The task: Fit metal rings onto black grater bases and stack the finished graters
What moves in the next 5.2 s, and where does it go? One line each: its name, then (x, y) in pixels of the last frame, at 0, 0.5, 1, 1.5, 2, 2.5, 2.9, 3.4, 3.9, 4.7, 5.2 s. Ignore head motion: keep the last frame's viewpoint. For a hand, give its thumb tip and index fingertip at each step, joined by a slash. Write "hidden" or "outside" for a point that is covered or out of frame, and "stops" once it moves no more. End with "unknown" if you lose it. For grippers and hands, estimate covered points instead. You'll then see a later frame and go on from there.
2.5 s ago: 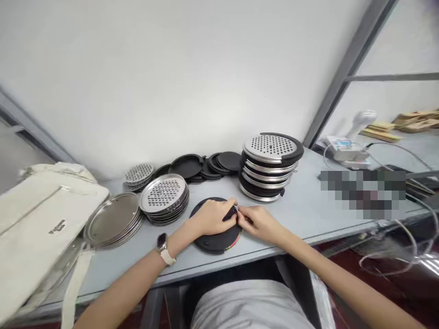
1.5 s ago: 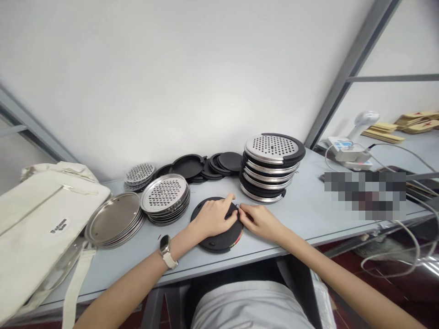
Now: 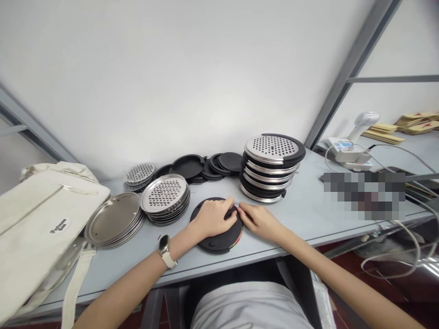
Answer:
left hand: (236, 212)/(231, 211) (228, 204)/(225, 203) (234, 214)/(231, 211) (233, 213)/(236, 203) (234, 213)/(234, 209) (233, 214)/(233, 210) (234, 214)/(234, 211) (229, 205)/(232, 201) (229, 204)/(224, 205) (234, 215)/(228, 212) (233, 211)/(227, 208)

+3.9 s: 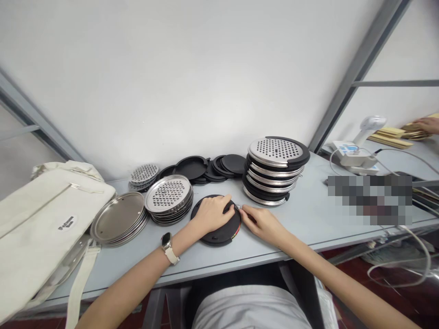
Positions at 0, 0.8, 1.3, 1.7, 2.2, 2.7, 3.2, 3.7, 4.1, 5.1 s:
left hand: (233, 206)/(228, 206) (237, 216)/(231, 214) (236, 212)/(231, 210) (237, 215)/(232, 212) (237, 215)/(236, 206) (238, 216)/(238, 213) stops

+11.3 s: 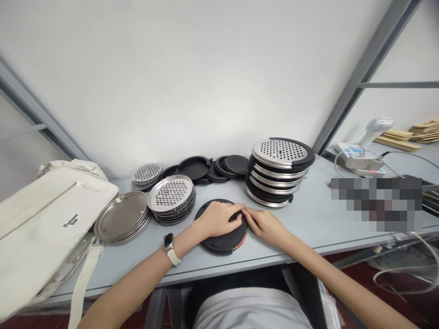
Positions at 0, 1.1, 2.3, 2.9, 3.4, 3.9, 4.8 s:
left hand: (240, 217)/(246, 208) (239, 217)/(241, 212) (240, 218)/(239, 214) (240, 218)/(239, 214) (240, 218)/(239, 213) (239, 217)/(240, 212) (240, 217)/(242, 210)
right hand: (245, 213)/(242, 218) (244, 214)/(244, 222) (243, 215)/(244, 223) (243, 215)/(243, 222) (243, 216)/(247, 226) stops

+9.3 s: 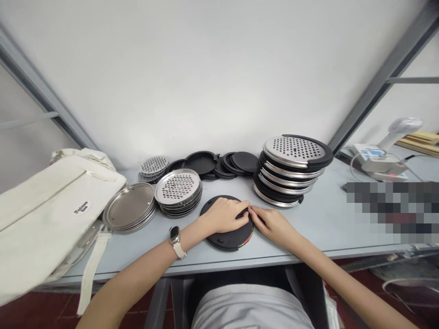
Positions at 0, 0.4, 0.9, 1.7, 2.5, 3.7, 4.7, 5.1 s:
small metal ring: (249, 208) (249, 208) (249, 208) (249, 207) (249, 206) (249, 207) (253, 200) (255, 203)
right hand: (250, 212)/(251, 221) (251, 212)/(251, 220) (250, 213)/(250, 220) (251, 213)/(254, 223) (251, 210)/(251, 221) (251, 211)/(252, 223) (258, 203)/(259, 211) (261, 204)/(260, 209)

